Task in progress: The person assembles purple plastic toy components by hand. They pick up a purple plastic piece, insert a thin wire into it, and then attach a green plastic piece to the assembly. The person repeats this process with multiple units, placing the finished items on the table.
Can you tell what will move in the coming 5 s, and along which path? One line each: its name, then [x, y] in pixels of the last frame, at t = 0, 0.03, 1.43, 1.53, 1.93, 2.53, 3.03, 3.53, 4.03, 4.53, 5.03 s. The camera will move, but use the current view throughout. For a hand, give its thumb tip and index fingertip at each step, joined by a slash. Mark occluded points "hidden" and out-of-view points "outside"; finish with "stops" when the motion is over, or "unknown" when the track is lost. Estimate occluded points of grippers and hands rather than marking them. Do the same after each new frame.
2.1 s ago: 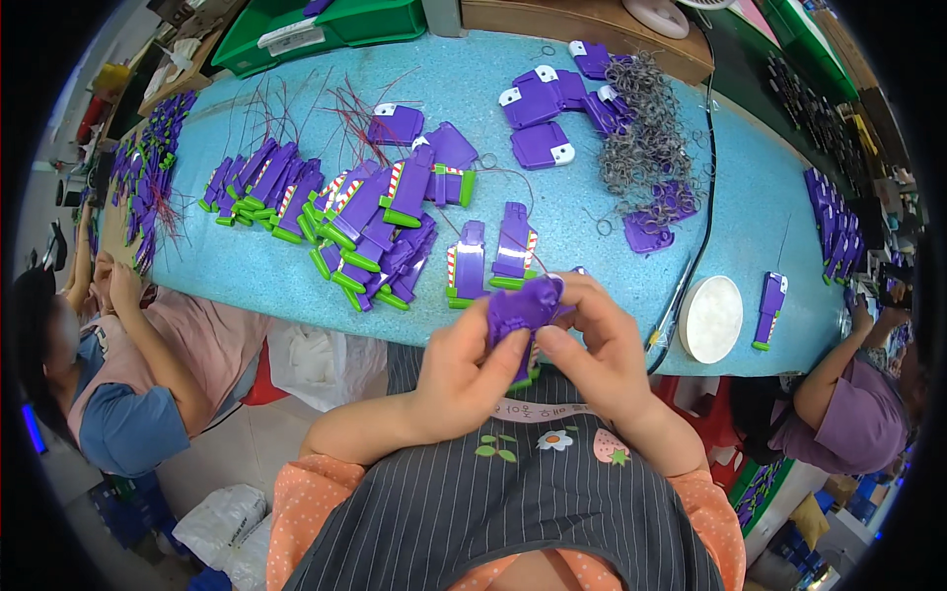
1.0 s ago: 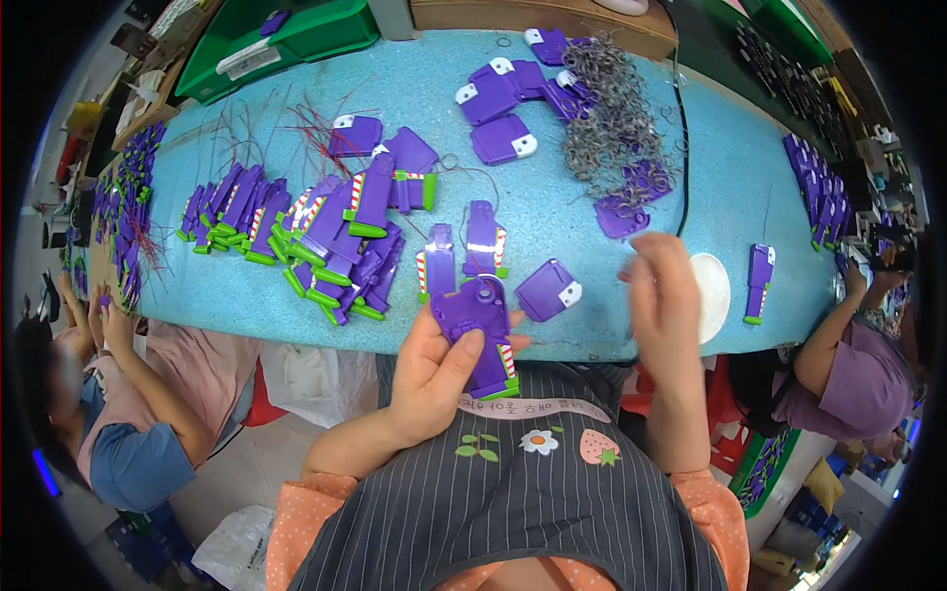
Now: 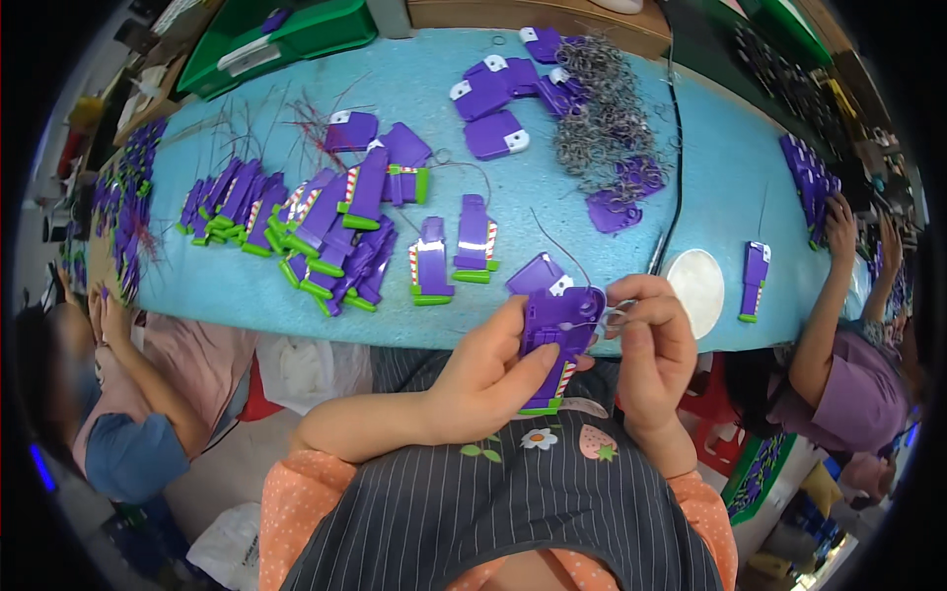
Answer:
purple toy wing with green tip and hinge housing: [553, 346] [551, 346] [517, 386] [516, 385] [519, 378] [518, 384] [520, 339] [540, 342] [755, 280] stops
purple cover with white corner: [539, 276] [539, 276] [528, 356] [525, 356] [532, 351] [528, 367] [514, 322] [544, 335] [757, 263] stops
purple cover with white corner: [496, 134] [496, 134] [496, 134] [496, 134] [496, 134] [496, 134] [496, 134] [496, 134] [511, 128] [548, 343] [532, 306]
purple hinge housing half: hidden hidden hidden hidden hidden hidden hidden hidden hidden [540, 348] [480, 297]
left hand: [548, 351]/[569, 300] [550, 352]/[572, 300] [519, 398]/[540, 346] [522, 397]/[538, 346] [525, 372]/[532, 354] [524, 386]/[536, 356] [519, 334]/[519, 316] [547, 357]/[543, 321] [496, 156]/[489, 139] [523, 341]/[561, 323] [462, 312]/[467, 279]
right hand: [634, 323]/[630, 325] [613, 325]/[612, 324] [543, 354]/[537, 327] [539, 354]/[535, 326] [550, 341]/[560, 305] [538, 372]/[557, 359] [534, 379]/[542, 362] [548, 364]/[555, 351] [760, 278]/[771, 278] [523, 373]/[557, 286] [529, 341]/[549, 258]

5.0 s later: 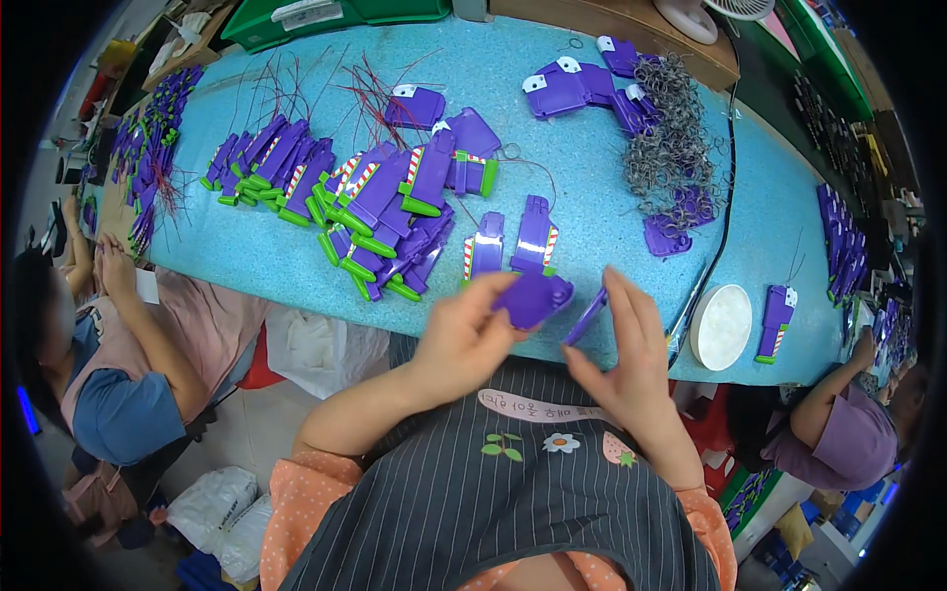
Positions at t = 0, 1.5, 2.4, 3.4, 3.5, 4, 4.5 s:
purple toy wing with green tip and wire: [534, 236] [540, 395] [535, 353] [553, 367] [546, 363] [535, 395] [530, 348]
purple hinge housing half: [533, 300] [563, 347] [550, 329] [569, 350] [567, 344] [547, 346] [548, 323]
left hand: [512, 312]/[522, 279] [556, 348]/[574, 347] [541, 358]/[550, 325] [545, 371]/[561, 337] [543, 367]/[557, 334] [547, 373]/[562, 334] [543, 348]/[542, 312]
right hand: [571, 350]/[609, 273] [683, 287]/[658, 247] [588, 328]/[598, 321] [580, 349]/[593, 300] [578, 349]/[590, 300] [635, 252]/[643, 228] [565, 336]/[555, 303]

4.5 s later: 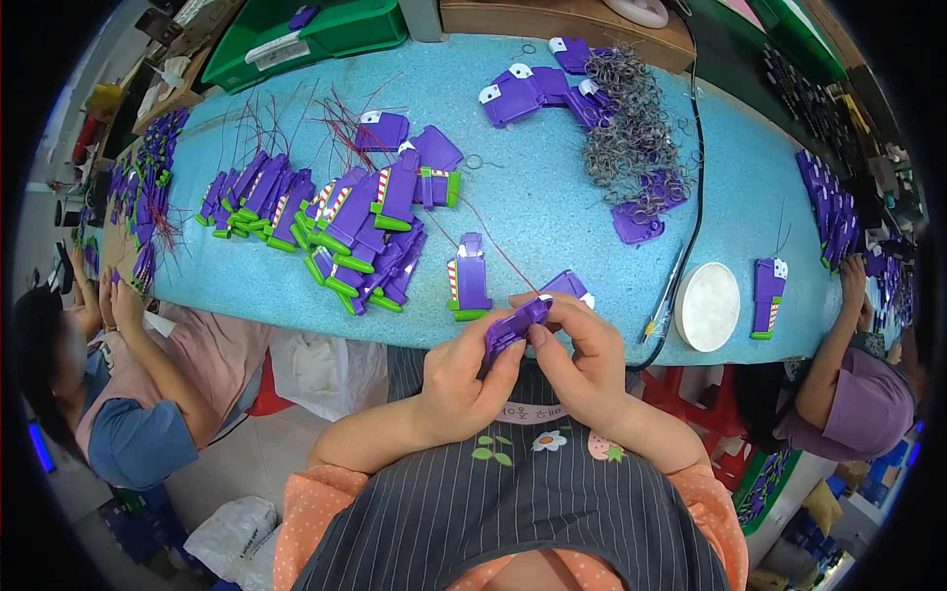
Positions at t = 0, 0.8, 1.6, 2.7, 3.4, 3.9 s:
purple cover with white corner: [567, 291] [567, 291] [567, 291] [567, 291] [567, 291] [591, 348]
purple toy wing with green tip and wire: [503, 346] [464, 371] [528, 375] [550, 392] [513, 415] [514, 410]
purple hinge housing half: [519, 321] [473, 318] [526, 318] [569, 344] [540, 370] [519, 351]
small metal torsion spring: hidden hidden [751, 304] [593, 345] [563, 369] [538, 335]
left hand: [518, 346]/[512, 310] [469, 339]/[489, 311] [524, 343]/[541, 310] [555, 372]/[579, 339] [522, 397]/[553, 367] [520, 394]/[534, 342]
right hand: [538, 332]/[525, 301] [508, 225]/[515, 216] [759, 318]/[761, 316] [606, 350]/[612, 338] [580, 348]/[586, 334] [601, 346]/[616, 317]

